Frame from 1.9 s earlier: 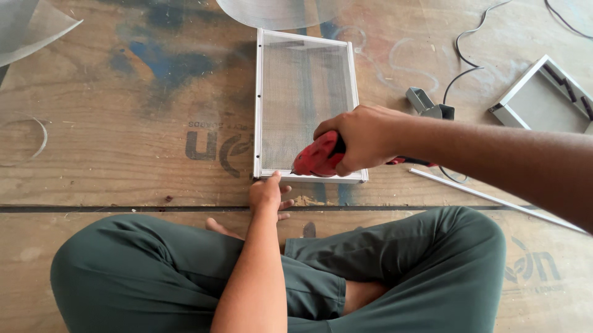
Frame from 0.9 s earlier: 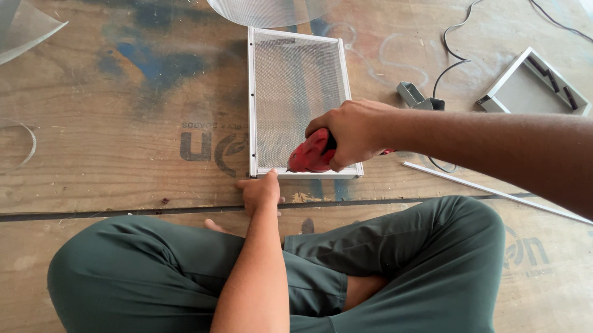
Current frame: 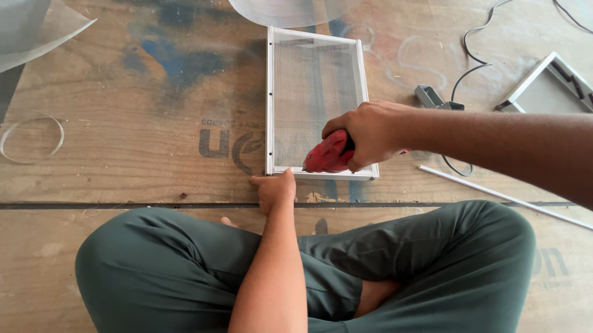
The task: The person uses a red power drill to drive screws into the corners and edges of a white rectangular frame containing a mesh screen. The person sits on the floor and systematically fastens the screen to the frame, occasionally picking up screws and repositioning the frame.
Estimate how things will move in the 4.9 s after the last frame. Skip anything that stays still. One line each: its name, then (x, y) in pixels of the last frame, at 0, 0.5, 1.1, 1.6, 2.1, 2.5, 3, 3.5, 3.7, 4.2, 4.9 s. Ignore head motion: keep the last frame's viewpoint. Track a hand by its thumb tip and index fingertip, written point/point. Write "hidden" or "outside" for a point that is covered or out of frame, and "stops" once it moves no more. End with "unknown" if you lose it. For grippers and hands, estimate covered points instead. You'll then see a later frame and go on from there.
red power drill: (331, 154) (332, 154) (328, 155) (335, 154) (330, 154) (332, 154) (416, 119) (427, 133) (423, 125) (408, 134) (424, 129)
white frame with mesh screen: (318, 103) (317, 103) (318, 103) (318, 102) (320, 103) (321, 102) (286, 109) (282, 101) (247, 108) (225, 111) (271, 119)
left hand: (290, 169)/(261, 181) (290, 171)/(262, 175) (290, 170)/(264, 172) (290, 170)/(264, 171) (289, 170)/(265, 171) (288, 172)/(263, 172) (202, 140)/(165, 137) (305, 163)/(303, 133) (251, 167)/(248, 154) (310, 137)/(308, 121) (336, 180)/(335, 172)
right hand: (358, 170)/(329, 139) (360, 169)/(329, 140) (361, 165)/(326, 141) (363, 165)/(325, 146) (361, 164)/(325, 142) (362, 166)/(328, 144) (425, 130)/(421, 111) (438, 139)/(425, 131) (434, 133)/(421, 126) (421, 135)/(406, 131) (437, 132)/(423, 125)

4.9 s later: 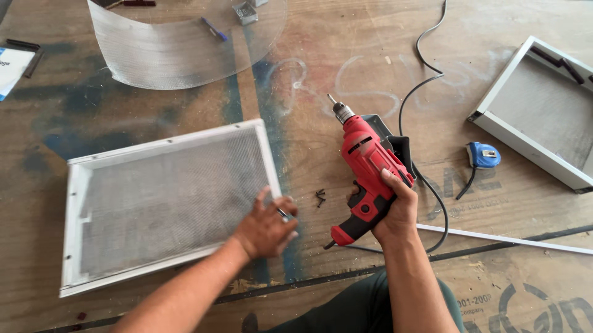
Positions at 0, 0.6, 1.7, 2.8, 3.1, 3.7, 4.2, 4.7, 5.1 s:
red power drill: (372, 168) (393, 165) (378, 166) (363, 244) (380, 248) (371, 239) (339, 235) stops
white frame with mesh screen: (171, 203) (209, 203) (209, 203) (209, 203) (209, 203) (209, 203) (206, 203) stops
small black screw: hidden hidden hidden (293, 223) (321, 228) (305, 241) stops
left hand: (294, 234)/(291, 225) (317, 205)/(320, 191) (290, 167)/(290, 163) (285, 231)/(291, 233) (317, 236)/(323, 233) (309, 238)/(321, 240) (302, 234)/(311, 244) (306, 232)/(312, 240) (309, 232)/(316, 240)
right hand: (385, 172)/(373, 162) (408, 173)/(394, 161) (391, 179)/(375, 164) (377, 277)/(357, 212) (395, 282)/(373, 219) (390, 276)/(360, 213) (365, 267)/(332, 213) (366, 265)/(327, 219) (373, 258)/(324, 218)

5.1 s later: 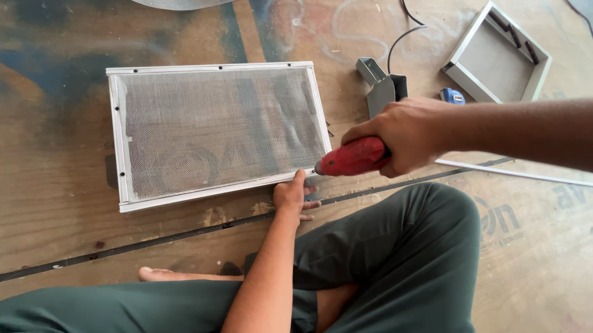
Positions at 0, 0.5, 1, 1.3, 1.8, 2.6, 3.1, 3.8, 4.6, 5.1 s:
red power drill: (357, 157) (356, 158) (356, 168) (356, 165) (401, 142) (394, 133) (372, 128) (344, 164) (344, 161) (352, 162)
small black screw: hidden hidden hidden hidden hidden hidden hidden (235, 150) (236, 149) (262, 158)
left hand: (303, 171)/(306, 180) (306, 173)/(310, 181) (308, 174)/(312, 183) (307, 177)/(310, 186) (296, 176)/(300, 189) (302, 136)/(303, 135) (259, 134)/(260, 137) (237, 159)/(234, 152) (231, 159)/(229, 150) (252, 162)/(261, 165)
right hand: (388, 172)/(340, 144) (391, 172)/(340, 147) (389, 173)/(333, 156) (389, 171)/(332, 155) (423, 165)/(388, 124) (401, 133)/(392, 126) (381, 151)/(373, 114) (360, 194)/(340, 140) (364, 189)/(344, 137) (369, 189)/(344, 135)

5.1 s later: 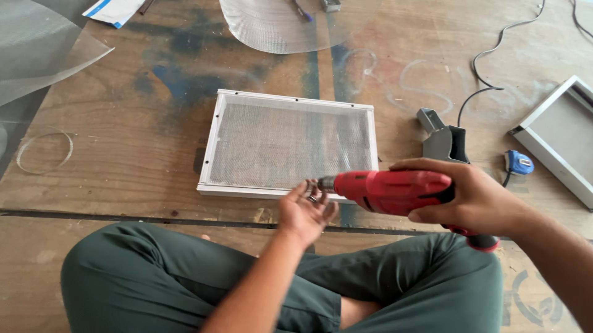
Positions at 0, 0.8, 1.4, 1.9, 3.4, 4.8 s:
red power drill: (397, 192) (356, 184) (334, 176) (329, 178) (347, 158) (445, 170)
small black screw: (312, 184) (311, 199) (304, 196) (303, 196) (296, 192) hidden
left hand: (305, 182)/(312, 186) (305, 199)/(313, 193) (299, 198)/(310, 200) (293, 195)/(294, 202) (291, 197)/(289, 208) (361, 173)/(356, 164)
right hand: (409, 220)/(394, 167) (367, 208)/(351, 164) (343, 198)/(336, 162) (344, 201)/(331, 161) (358, 177)/(346, 139) (460, 183)/(443, 171)

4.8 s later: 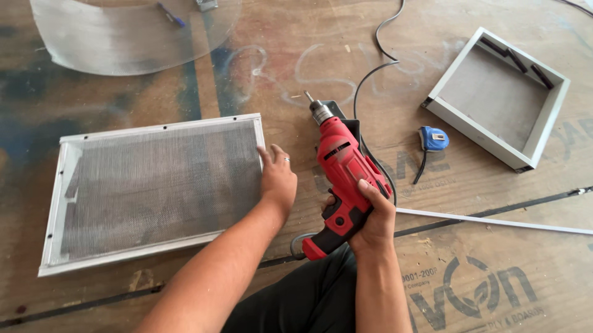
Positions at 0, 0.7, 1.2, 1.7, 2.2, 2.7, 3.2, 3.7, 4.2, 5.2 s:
red power drill: (348, 170) (262, 217) (230, 246) (251, 234) (245, 229) (228, 224) (229, 222) (225, 220) (196, 223) (193, 223)
small black screw: hidden hidden (162, 201) (234, 216) (240, 220) (241, 219) (240, 220) (242, 219) (185, 239) (188, 239)
left hand: (284, 182)/(279, 173) (156, 202)/(165, 193) (132, 207)/(146, 202) (215, 220)/(221, 213) (228, 226)/(231, 217) (228, 224)/(233, 213) (228, 224)/(233, 214) (229, 225)/(235, 215) (207, 225)/(220, 237) (210, 225)/(220, 231)
right hand: (363, 184)/(350, 170) (275, 228)/(265, 202) (238, 267)/(237, 226) (259, 262)/(247, 203) (249, 262)/(241, 203) (234, 253)/(232, 200) (236, 251)/(231, 197) (229, 249)/(225, 198) (204, 250)/(206, 201) (212, 248)/(196, 202)

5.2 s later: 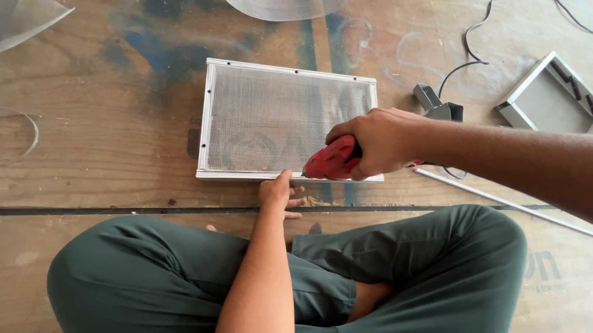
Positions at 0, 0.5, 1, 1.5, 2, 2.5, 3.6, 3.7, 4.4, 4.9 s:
red power drill: (334, 159) (333, 159) (331, 159) (327, 162) (367, 143) (451, 133) (343, 166) (326, 172) (343, 161) (345, 159)
small black screw: hidden hidden hidden hidden hidden hidden (216, 125) (207, 135) (232, 138) (242, 148)
left hand: (290, 173)/(292, 182) (292, 171)/(294, 180) (292, 171)/(293, 178) (291, 172)/(293, 178) (284, 175)/(286, 181) (338, 156)/(329, 156) (218, 133)/(223, 134) (202, 134)/(208, 133) (219, 134)/(229, 138) (240, 137)/(246, 146)
right hand: (356, 180)/(333, 143) (356, 179)/(331, 142) (357, 177)/(329, 144) (354, 177)/(326, 147) (383, 158)/(362, 121) (473, 142)/(455, 126) (370, 182)/(346, 147) (349, 187)/(330, 150) (359, 183)/(343, 140) (352, 184)/(338, 134)

